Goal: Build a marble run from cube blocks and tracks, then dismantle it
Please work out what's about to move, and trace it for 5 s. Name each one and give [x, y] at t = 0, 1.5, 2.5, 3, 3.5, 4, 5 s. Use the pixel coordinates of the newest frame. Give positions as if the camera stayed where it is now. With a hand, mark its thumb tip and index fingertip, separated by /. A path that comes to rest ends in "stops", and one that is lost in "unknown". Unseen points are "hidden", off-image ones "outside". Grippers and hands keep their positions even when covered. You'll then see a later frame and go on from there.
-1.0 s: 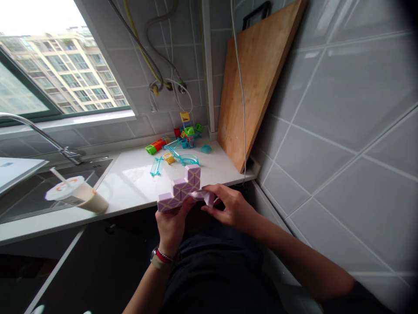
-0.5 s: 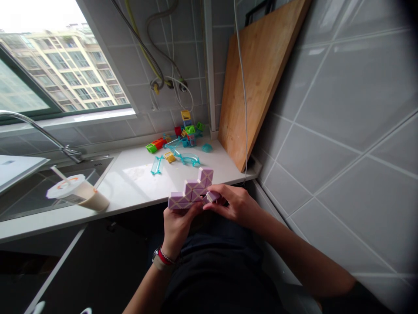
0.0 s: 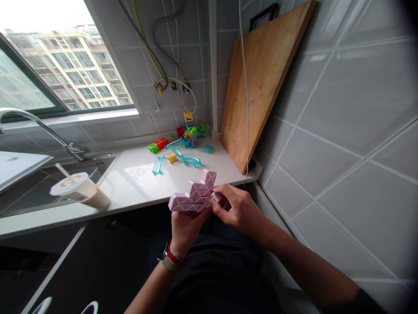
purple snake puzzle: [194, 195] [188, 201] [187, 198] [183, 196] [185, 197] [190, 197] [191, 194]
left hand: [212, 208]/[206, 199] [208, 210]/[205, 206] [208, 207]/[204, 198] [204, 206]/[201, 194] [202, 209]/[208, 207] [210, 211]/[210, 207] [203, 203]/[203, 198]
right hand: [211, 204]/[212, 198] [210, 208]/[207, 196] [210, 204]/[207, 195] [210, 204]/[206, 191] [209, 209]/[209, 198] [214, 206]/[206, 194] [213, 206]/[207, 194]

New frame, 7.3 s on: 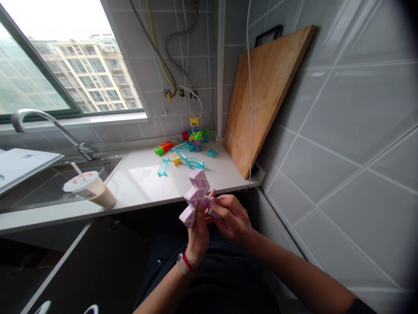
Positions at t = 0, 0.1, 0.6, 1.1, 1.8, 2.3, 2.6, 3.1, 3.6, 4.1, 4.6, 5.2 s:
purple snake puzzle: [197, 197] [196, 197] [196, 187] [193, 193] [192, 200] [188, 200] [189, 200] [183, 200] [185, 199] [191, 204] [191, 210] [201, 232]
left hand: [200, 204]/[212, 193] [200, 203]/[213, 194] [196, 193]/[211, 186] [195, 201]/[208, 185] [207, 199]/[210, 199] [201, 197]/[201, 195] [203, 197]/[201, 196] [198, 196]/[194, 193] [201, 197]/[198, 197] [208, 207]/[206, 200] [211, 212]/[208, 202] [216, 221]/[214, 211]
right hand: [215, 215]/[209, 204] [214, 215]/[210, 204] [212, 215]/[203, 214] [212, 207]/[203, 198] [216, 208]/[207, 191] [211, 210]/[209, 194] [215, 204]/[209, 194] [212, 203]/[210, 195] [217, 204]/[211, 197] [225, 196]/[214, 195] [218, 202]/[213, 193] [217, 193]/[217, 200]

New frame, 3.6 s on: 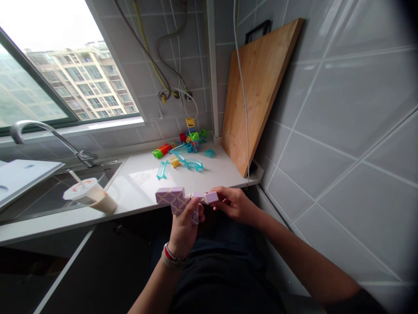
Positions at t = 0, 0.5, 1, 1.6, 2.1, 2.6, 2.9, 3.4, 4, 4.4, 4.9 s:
purple snake puzzle: [182, 201] [188, 206] [189, 213] [200, 233] [181, 203] [191, 199] [192, 196] [141, 166] [137, 160] stops
left hand: [198, 199]/[195, 199] [205, 208]/[203, 201] [208, 213]/[205, 204] [214, 222]/[211, 212] [200, 202]/[196, 201] [201, 200]/[203, 197] [195, 199]/[194, 192] [142, 167]/[143, 168] [138, 157]/[136, 160] unknown
right hand: [214, 205]/[208, 198] [221, 197]/[211, 196] [214, 203]/[210, 194] [213, 194]/[214, 200] [211, 205]/[209, 200] [212, 191]/[213, 200] [213, 189]/[213, 198] [192, 180]/[192, 181] [198, 180]/[199, 185] [199, 180]/[201, 187] unknown

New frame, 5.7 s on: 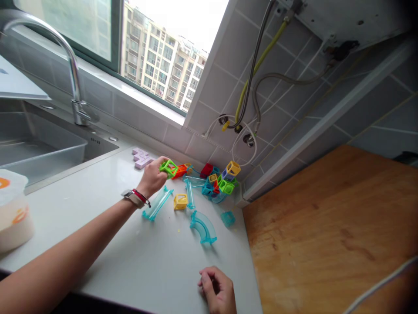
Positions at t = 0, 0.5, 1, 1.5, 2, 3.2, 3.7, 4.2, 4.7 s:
green cube block: [169, 167] [189, 194] [192, 201] [193, 203] [194, 199] [204, 203] [204, 206] [198, 211] [199, 215]
green cube block: [227, 186] [227, 186] [225, 191] [225, 209] [218, 213] [217, 213] [211, 213] [208, 216] [202, 205]
left hand: [166, 173]/[173, 164] [193, 197]/[191, 195] [200, 211]/[193, 205] [199, 209]/[193, 206] [198, 202]/[195, 200] [200, 208]/[197, 194] [201, 213]/[199, 202] [199, 224]/[201, 209] [201, 217]/[201, 206]
right hand: [205, 273]/[199, 279] [222, 195]/[234, 189] [220, 190]/[223, 193] [226, 205]/[223, 209] [220, 215]/[223, 203] [219, 212]/[218, 203] [206, 222]/[214, 204] [203, 226]/[210, 205] [242, 194]/[238, 189]

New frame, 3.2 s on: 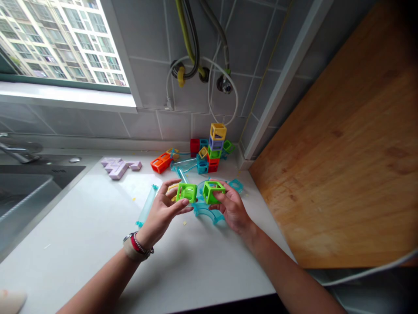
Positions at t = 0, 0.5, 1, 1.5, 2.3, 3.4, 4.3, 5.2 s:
green cube block: [187, 194] [189, 197] [185, 205] [190, 208] [181, 206] [177, 205] [188, 212] [185, 206]
green cube block: [214, 193] [206, 196] [204, 202] [191, 193] [180, 188] [176, 189] [186, 192] [187, 188]
green cube block: [227, 147] [227, 147] [227, 147] [227, 147] hidden [227, 150] [221, 203] [212, 207]
left hand: [188, 199]/[182, 183] [191, 204]/[188, 190] [196, 215]/[194, 197] [194, 208]/[192, 193] [180, 194]/[184, 191] [178, 192]/[179, 191] [187, 202]/[190, 188] [182, 189]/[192, 188]
right hand: [214, 192]/[212, 182] [203, 210]/[206, 185] [201, 215]/[202, 188] [236, 159]/[232, 155] unknown

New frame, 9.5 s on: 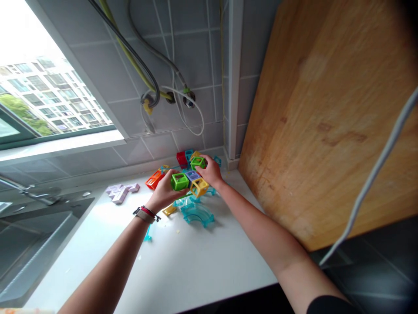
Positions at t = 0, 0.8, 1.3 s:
green cube block: [188, 188] [188, 190] [181, 193]
stacked yellow and purple cube blocks: [197, 182] [196, 192] [196, 192]
left hand: [190, 190]/[182, 176] [177, 196]/[192, 185] [170, 197]/[185, 189]

